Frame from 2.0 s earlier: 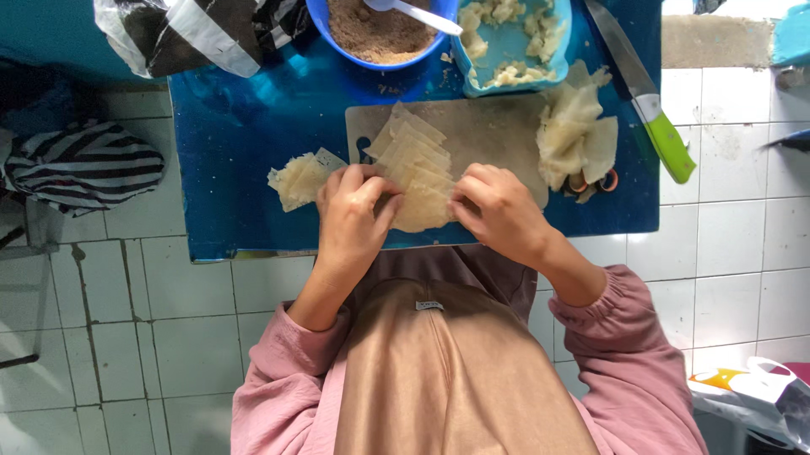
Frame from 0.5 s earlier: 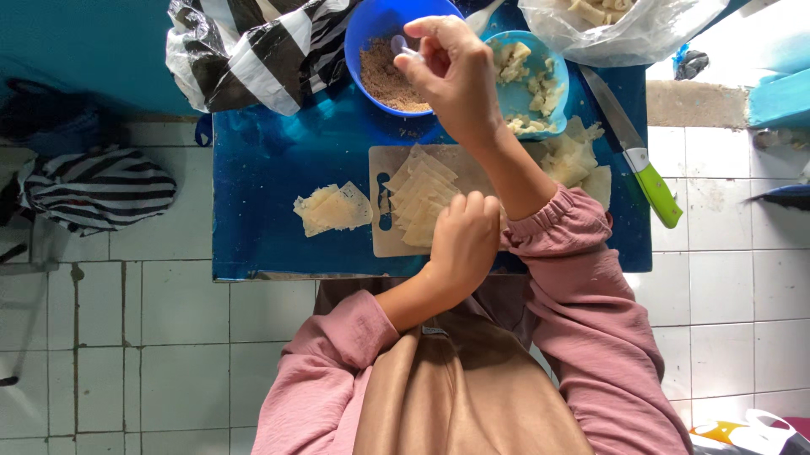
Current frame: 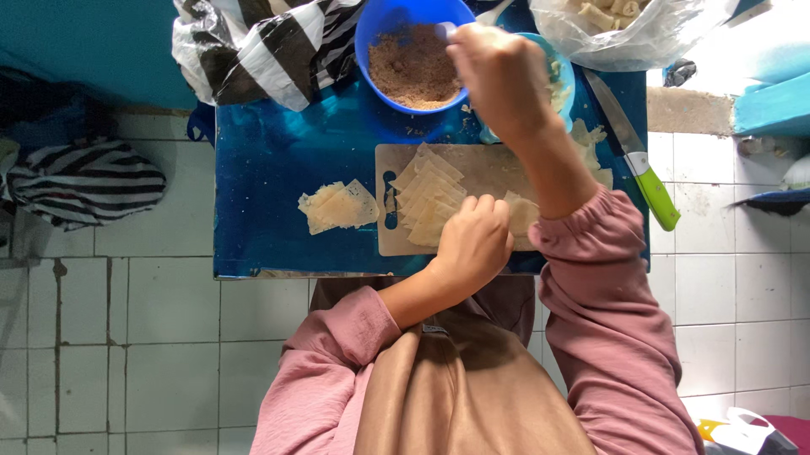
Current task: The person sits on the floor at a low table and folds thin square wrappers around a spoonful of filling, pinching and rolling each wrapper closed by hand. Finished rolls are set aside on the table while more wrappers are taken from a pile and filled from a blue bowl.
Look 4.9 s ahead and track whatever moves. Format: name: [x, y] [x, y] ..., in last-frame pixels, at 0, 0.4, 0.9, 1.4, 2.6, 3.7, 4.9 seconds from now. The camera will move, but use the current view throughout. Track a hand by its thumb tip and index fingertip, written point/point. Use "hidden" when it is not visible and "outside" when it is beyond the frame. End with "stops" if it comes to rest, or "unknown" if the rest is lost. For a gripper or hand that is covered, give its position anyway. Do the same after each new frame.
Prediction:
white plastic spoon: [449, 33] [458, 59] [470, 70] [538, 165] [427, 84] [443, 79] [443, 79]
thin pastry wrapper: [521, 215] [521, 214] [516, 214] [496, 216] [502, 226] [496, 214] [497, 203]
left hand: [502, 229]/[496, 223] [494, 218]/[496, 210] [490, 220]/[493, 209] [466, 210]/[470, 191] [489, 216]/[490, 193] [486, 224]/[491, 214] [487, 211]/[484, 205]
right hand: [448, 44]/[457, 43] [460, 49]/[462, 55] [493, 48]/[488, 61] [588, 161]/[572, 165] [460, 81]/[462, 54] [505, 230]/[504, 218] [498, 219]/[501, 212]

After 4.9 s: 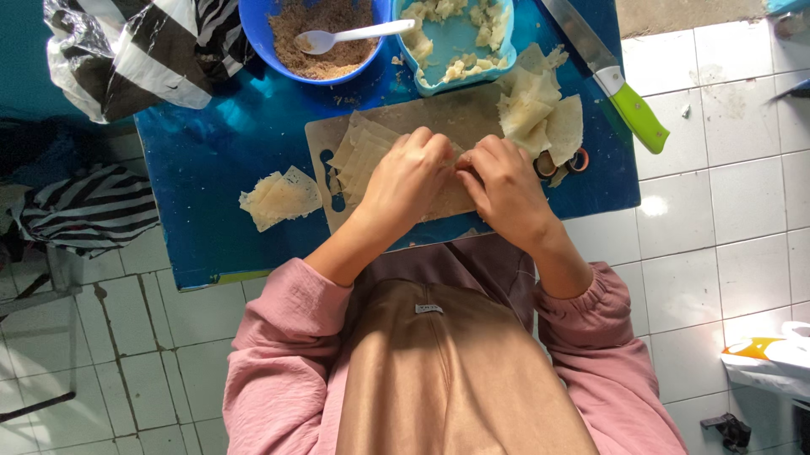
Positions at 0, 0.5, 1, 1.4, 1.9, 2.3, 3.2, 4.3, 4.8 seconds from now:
white plastic spoon: [353, 34] [353, 34] [353, 34] [353, 34] [353, 34] [353, 34] [332, 18] [491, 148] [486, 198]
thin pastry wrapper: hidden hidden hidden [403, 193] [403, 193] [395, 192] [469, 176] [463, 177] [461, 178]
left hand: [449, 169]/[445, 164] [449, 171]/[442, 164] [434, 178]/[446, 154] [383, 169]/[381, 149] [356, 175]/[350, 168] [368, 189]/[362, 186] [443, 190]/[444, 182] [430, 190]/[421, 156] [436, 184]/[429, 151]
right hand: [462, 176]/[463, 169] [461, 177]/[467, 167] [461, 174]/[457, 158] [455, 158]/[457, 139] outside [430, 199]/[426, 191] outside [552, 141]/[535, 137] [524, 229]/[520, 224]

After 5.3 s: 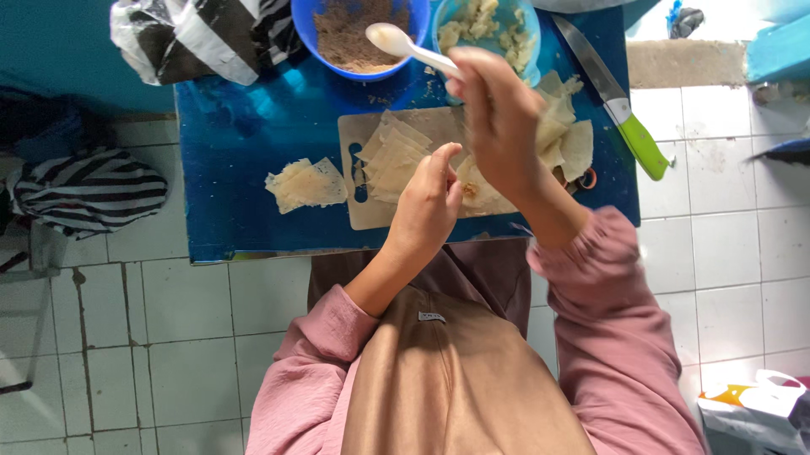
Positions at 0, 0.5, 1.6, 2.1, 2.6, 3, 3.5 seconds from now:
white plastic spoon: [418, 52] [384, 31] stops
thin pastry wrapper: [475, 188] [479, 188] [468, 182] [466, 178] [466, 177] [462, 171] [464, 179]
left hand: [456, 184]/[454, 144] [470, 190]/[471, 156] [458, 207]/[464, 190] [460, 178]/[455, 173] [454, 196]/[454, 186] [456, 176]/[450, 168] [454, 189]/[457, 180]
right hand: [464, 72]/[459, 54] [490, 189]/[503, 183] [479, 193]/[479, 184] [473, 184]/[478, 183] [478, 190]/[476, 184] [474, 181]/[473, 173] [470, 190]/[473, 179]

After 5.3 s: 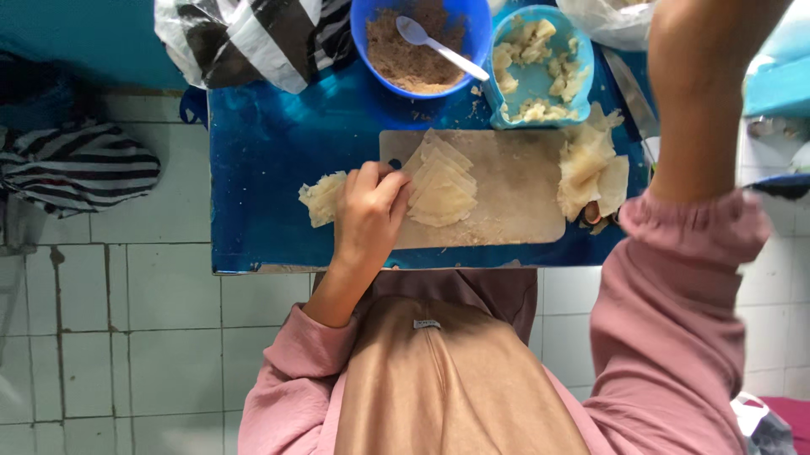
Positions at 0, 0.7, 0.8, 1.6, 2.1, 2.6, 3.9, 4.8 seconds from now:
white plastic spoon: [440, 48] [440, 48] [440, 48] [414, 42] [472, 66] [534, 226] [439, 49] [439, 49]
thin pastry wrapper: [443, 202] [481, 203] [495, 208] [497, 218] [496, 213] [482, 211] [491, 218] [483, 211]
left hand: [408, 187]/[405, 179] [410, 188]/[406, 184] [415, 193]/[416, 186] [487, 212]/[493, 192] [467, 206]/[469, 184] [459, 208]/[459, 182] [479, 219]/[473, 213] [475, 224]/[477, 215]
right hand: [673, 12]/outside [511, 219]/[508, 215] [533, 223]/[520, 208] [420, 38]/[416, 31] [522, 67]/[504, 60] [567, 235]/[551, 222] [510, 200]/[524, 198] [493, 235]/[489, 218]

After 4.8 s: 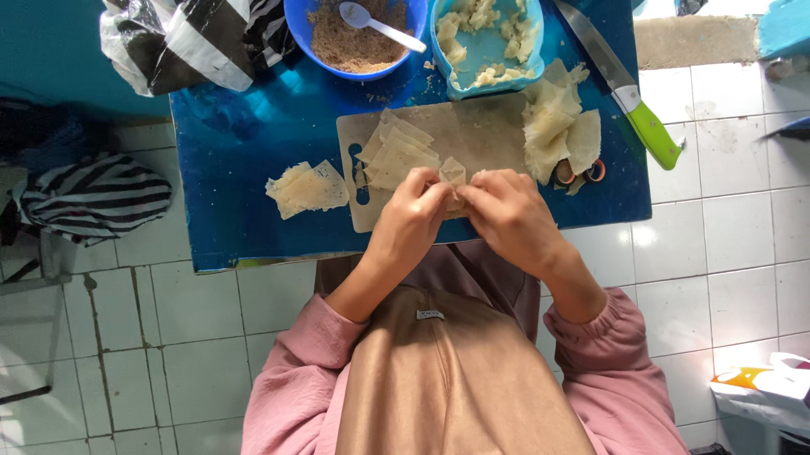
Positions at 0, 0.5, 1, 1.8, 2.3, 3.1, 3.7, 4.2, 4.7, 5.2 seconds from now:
thin pastry wrapper: [453, 186] [452, 181] [451, 176] [451, 173] [447, 168] [460, 170] [459, 168] [461, 155] [459, 170] [457, 183]
left hand: [449, 200]/[448, 190] [448, 190]/[447, 182] [447, 183]/[441, 180] [439, 185]/[443, 171] [432, 186]/[440, 146] [401, 176]/[398, 153] [448, 170]/[453, 162] [449, 165]/[466, 148] [454, 179]/[456, 160] [456, 193]/[456, 161]
right hand: [470, 209]/[462, 192] [462, 197]/[462, 188] [461, 188]/[459, 181] [461, 181]/[461, 174] [460, 176]/[457, 164] [467, 171]/[466, 168] [466, 177]/[469, 168] [466, 172]/[467, 164] [471, 178]/[471, 163] [476, 180]/[468, 180]

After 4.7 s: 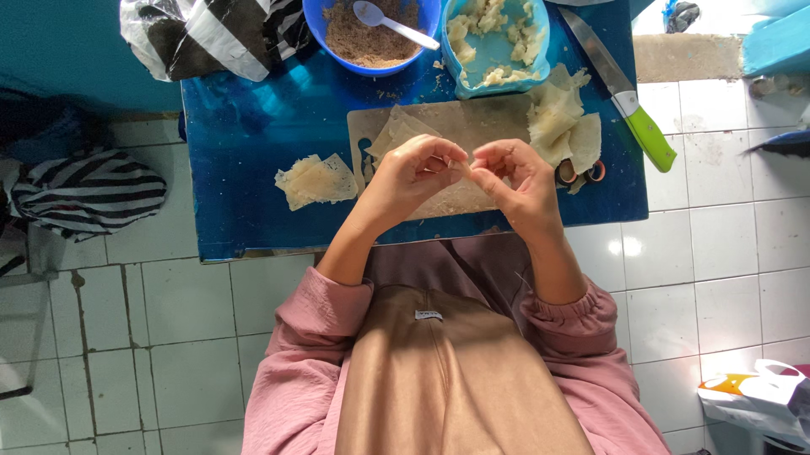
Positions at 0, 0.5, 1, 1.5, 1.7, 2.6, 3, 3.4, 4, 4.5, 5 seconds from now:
white plastic spoon: [394, 25] [394, 25] [394, 25] [394, 25] [394, 25] [394, 25] [394, 25] [394, 25] [378, 14] [396, 32] [503, 145]
thin pastry wrapper: [464, 167] [462, 180] [467, 183] [473, 185] [460, 185] hidden hidden hidden hidden hidden hidden
thin pastry wrapper: [396, 149] [396, 149] [396, 149] [396, 149] [396, 149] [396, 149] [408, 157] [472, 166] [476, 172] [467, 176] [464, 182]
left hand: [460, 175]/[463, 157] [461, 189]/[462, 158] [463, 192]/[464, 158] [460, 186]/[460, 145] [455, 188]/[456, 145] [377, 160]/[374, 145] [381, 161]/[376, 158] [387, 176]/[386, 158] [465, 187]/[455, 181] [451, 185]/[449, 181] [437, 191]/[433, 169]
right hand: [476, 175]/[476, 161] [481, 178]/[472, 177] [481, 183]/[488, 159] [463, 190]/[475, 180] [456, 203]/[477, 170] outside [443, 185]/[436, 175] [500, 187]/[487, 174] [391, 30]/[391, 19] [430, 3]/[416, 16] [555, 133]/[538, 133]

